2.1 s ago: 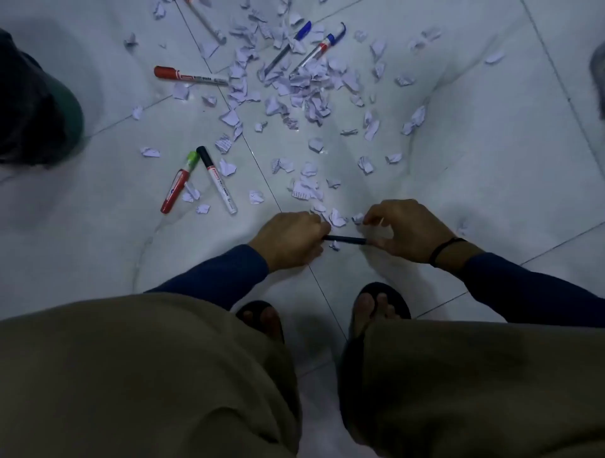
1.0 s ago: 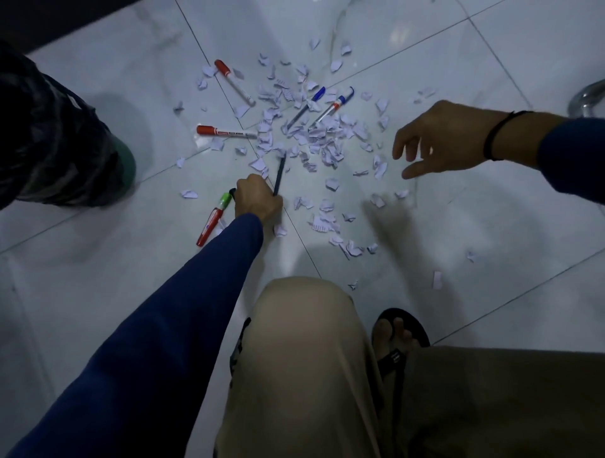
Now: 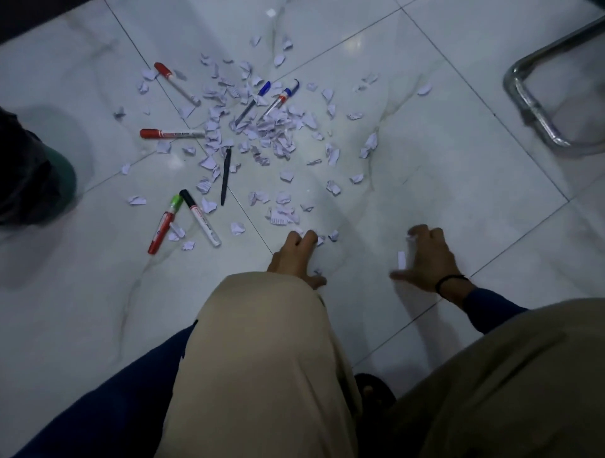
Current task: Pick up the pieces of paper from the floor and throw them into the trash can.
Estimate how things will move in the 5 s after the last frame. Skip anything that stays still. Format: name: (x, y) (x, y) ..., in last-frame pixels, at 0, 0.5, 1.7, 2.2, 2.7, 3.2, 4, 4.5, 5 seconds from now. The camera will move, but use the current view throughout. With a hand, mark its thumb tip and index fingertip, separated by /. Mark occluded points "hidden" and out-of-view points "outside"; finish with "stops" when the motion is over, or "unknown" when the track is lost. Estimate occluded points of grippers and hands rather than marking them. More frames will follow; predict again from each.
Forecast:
bunch of white paper scraps: (288, 203) (303, 196) (302, 171) (299, 166) (304, 151) (313, 157) (304, 158) (278, 141) outside
left hand: (325, 279)/(315, 245) (292, 211)/(285, 192) (283, 183)/(269, 155) (291, 188)/(272, 170) (283, 164)/(275, 132) (294, 234)/(293, 156) (299, 198)/(288, 142) (279, 162)/(277, 154) (11, 111)/(9, 86)
right hand: (389, 280)/(408, 238) (338, 199)/(338, 180) (325, 219)/(353, 180) (312, 193)/(334, 159) (362, 156)/(372, 127) (331, 241)/(339, 152) (314, 196)/(317, 137) (291, 159)/(289, 149) outside

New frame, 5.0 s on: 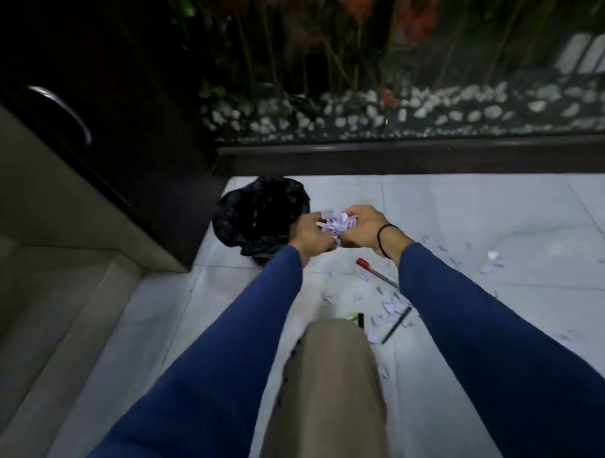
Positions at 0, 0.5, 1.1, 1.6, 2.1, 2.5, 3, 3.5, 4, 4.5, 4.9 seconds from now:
bunch of white paper scraps: (337, 224) (262, 224) hidden hidden hidden hidden hidden hidden hidden hidden hidden
bunch of white paper scraps: (478, 316) (478, 316) (478, 316) (478, 316) (478, 316) (478, 316) (478, 316) (478, 316) (478, 316) (462, 321) (440, 318)
left hand: (334, 244)/(336, 228) (247, 205)/(246, 200) (341, 247)/(343, 244) (425, 299)/(418, 295) (432, 374)/(431, 360) (466, 406)/(454, 401) (467, 411)/(482, 386) (459, 403)/(481, 381) (459, 408)/(484, 378) (461, 357)/(454, 338) (418, 331)/(419, 313)
right hand: (335, 240)/(337, 231) (270, 204)/(270, 198) (353, 243)/(353, 235) (445, 322)/(451, 318) (493, 391)/(520, 398) (494, 380)/(505, 371) (604, 396)/outside (554, 350)/(576, 341) (526, 315)/(551, 314) (485, 318)/(506, 306) (449, 316)/(464, 304)

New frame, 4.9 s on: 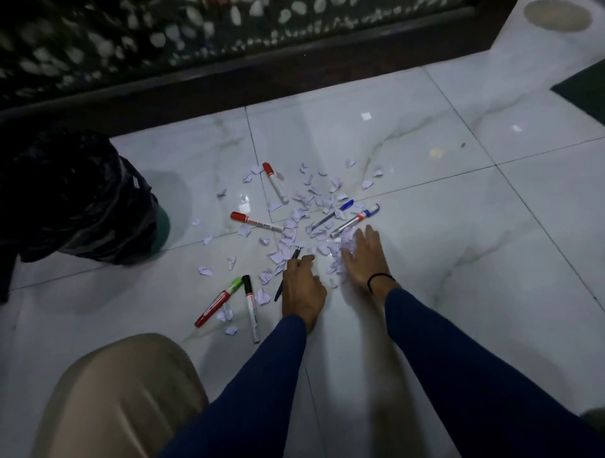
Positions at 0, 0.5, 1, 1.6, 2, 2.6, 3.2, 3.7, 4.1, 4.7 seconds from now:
bunch of white paper scraps: (337, 253) (336, 264) (344, 270) (342, 272) (344, 270) (269, 217) (31, 169) hidden hidden hidden
left hand: (313, 276)/(312, 256) (306, 255)/(298, 227) (324, 274)/(331, 248) (328, 303)/(328, 241) (337, 277)/(332, 261) (272, 232)/(268, 219) (39, 197)/(35, 171) (52, 165)/(44, 147) (231, 188)/(233, 180) (225, 282)/(227, 277)
right hand: (344, 248)/(358, 230) (388, 264)/(403, 250) (349, 276)/(361, 257) (339, 300)/(370, 240) (340, 283)/(347, 263) (269, 244)/(277, 233) (47, 193)/(29, 185) (78, 170)/(70, 164) (257, 211)/(258, 206) (258, 292)/(270, 284)

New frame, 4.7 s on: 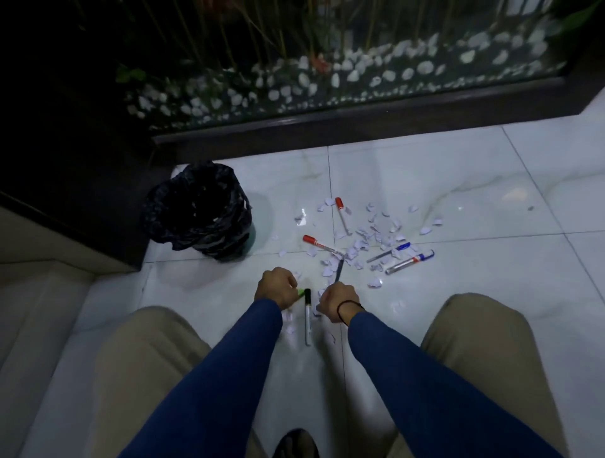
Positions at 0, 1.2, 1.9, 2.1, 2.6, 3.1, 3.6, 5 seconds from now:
black pen: (339, 272) (339, 272) (339, 272) (339, 272) (340, 274) (439, 303) (426, 318) (426, 318)
red marker with green cap: (296, 297) (322, 266) (421, 304) (417, 301) stops
white marker with black cap: (308, 316) (333, 283) (447, 325) (443, 321) stops
silver marker with blue cap: (409, 263) (409, 263) (409, 263) (409, 263) (448, 291) (491, 322) hidden (479, 311)
left hand: (295, 291)/(296, 287) (319, 280)/(318, 275) (420, 311)/(405, 306) (372, 281)/(367, 278) (335, 287)/(334, 285) (437, 316)/(428, 308) (412, 289)/(405, 294) (390, 291)/(394, 280)
right hand: (317, 304)/(326, 299) (326, 283)/(338, 290) (447, 314)/(462, 318) (409, 277)/(413, 268) (418, 271)/(408, 264) (493, 309)/(498, 309) (459, 275)/(473, 270) (413, 258)/(417, 241)

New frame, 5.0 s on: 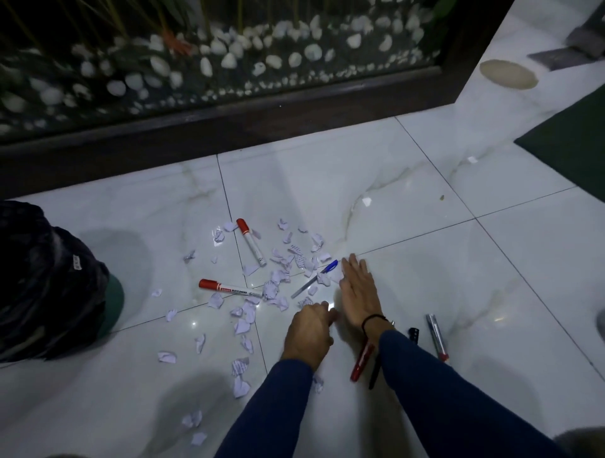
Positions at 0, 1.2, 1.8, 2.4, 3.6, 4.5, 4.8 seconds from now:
blue ballpoint pen: (315, 279) (350, 282) (377, 280) stops
white marker with red cap: (231, 289) (231, 289) (226, 291) (355, 247) (366, 243) stops
white marker with red cap: (251, 242) (251, 242) (251, 242) (251, 242) (251, 242) (251, 237) (328, 222)
bunch of white paper scraps: (284, 272) (284, 272) (284, 272) (284, 272) (286, 299) (292, 323) (292, 323)
left hand: (329, 331)/(330, 314) (255, 325)/(265, 310) (228, 298)/(236, 291) (351, 248)/(357, 248) (292, 226)/(288, 210) (250, 242)/(245, 247) (317, 231)/(313, 233)
right hand: (346, 279)/(346, 257) (348, 284)/(339, 276) (337, 289)/(340, 264) (329, 290)/(340, 265) (330, 289)/(342, 260) stops

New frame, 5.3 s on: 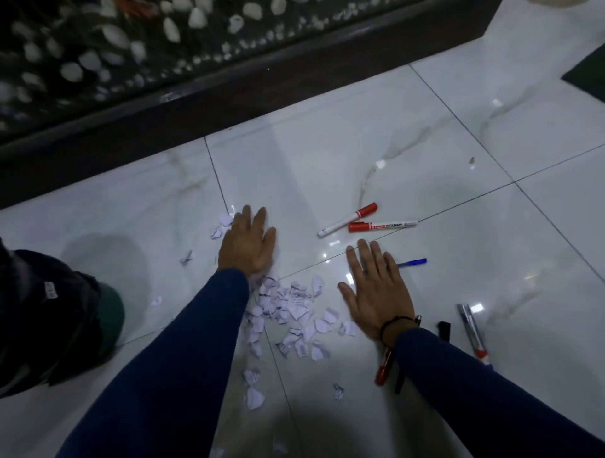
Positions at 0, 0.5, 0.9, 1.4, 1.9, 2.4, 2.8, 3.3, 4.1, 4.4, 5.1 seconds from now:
bunch of white paper scraps: (293, 314) (293, 314) (293, 314) (293, 314) (288, 344) (294, 333) (266, 354) (279, 357) (276, 352) (276, 352) (284, 348)
left hand: (271, 228)/(259, 210) (257, 256)/(247, 234) (243, 243)/(247, 229) (223, 296)/(220, 272) (246, 318)/(233, 295) (165, 380)/(146, 368) (241, 364)/(227, 337) (267, 412)/(245, 395) (279, 407)/(247, 377) (253, 415)/(230, 323) (282, 359)/(281, 343)
right hand: (344, 282)/(356, 248) (346, 281)/(357, 248) (346, 284)/(357, 251) (292, 258)/(293, 237) (265, 310)/(256, 284) (309, 300)/(311, 272) (279, 344)/(276, 311) (336, 367)/(338, 334) (309, 414)/(324, 319) (305, 427)/(320, 309) (281, 372)/(288, 337)

